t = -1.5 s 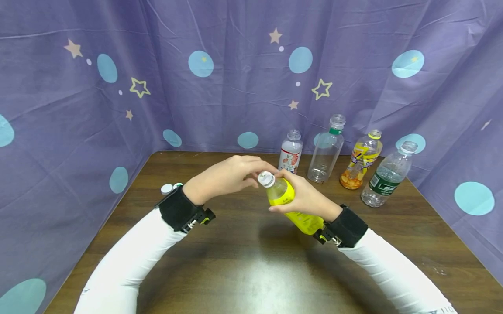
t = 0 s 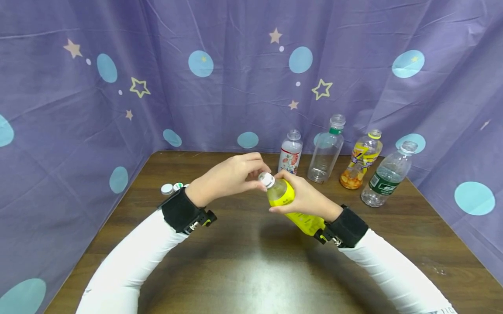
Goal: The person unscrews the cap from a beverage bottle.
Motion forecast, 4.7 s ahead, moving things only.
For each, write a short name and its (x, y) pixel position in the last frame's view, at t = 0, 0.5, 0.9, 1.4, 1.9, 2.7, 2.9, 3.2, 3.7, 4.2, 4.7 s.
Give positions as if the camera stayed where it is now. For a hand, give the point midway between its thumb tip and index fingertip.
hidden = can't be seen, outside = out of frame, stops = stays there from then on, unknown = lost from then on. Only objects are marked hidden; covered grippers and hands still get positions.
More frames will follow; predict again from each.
white bottle cap: (266, 179) (265, 180) (265, 178) (266, 179) (265, 179) (264, 179) (265, 178) (266, 180) (265, 179) (260, 168) (160, 150)
left hand: (272, 185) (270, 182) (272, 183) (270, 183) (271, 181) (271, 180) (272, 183) (272, 185) (272, 182) (265, 169) (164, 149)

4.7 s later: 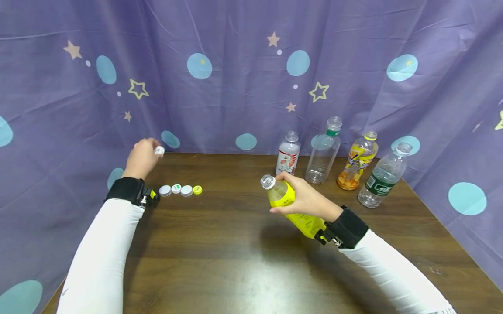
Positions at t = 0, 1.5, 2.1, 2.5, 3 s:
plastic bottle with bright yellow label: (296, 209) (297, 208) (342, 160) (338, 175) (337, 175)
white bottle cap: (160, 151) (154, 190) stops
left hand: (163, 151) (215, 198) (220, 196) stops
right hand: (277, 198) (281, 195) (348, 144) (350, 158) (352, 158)

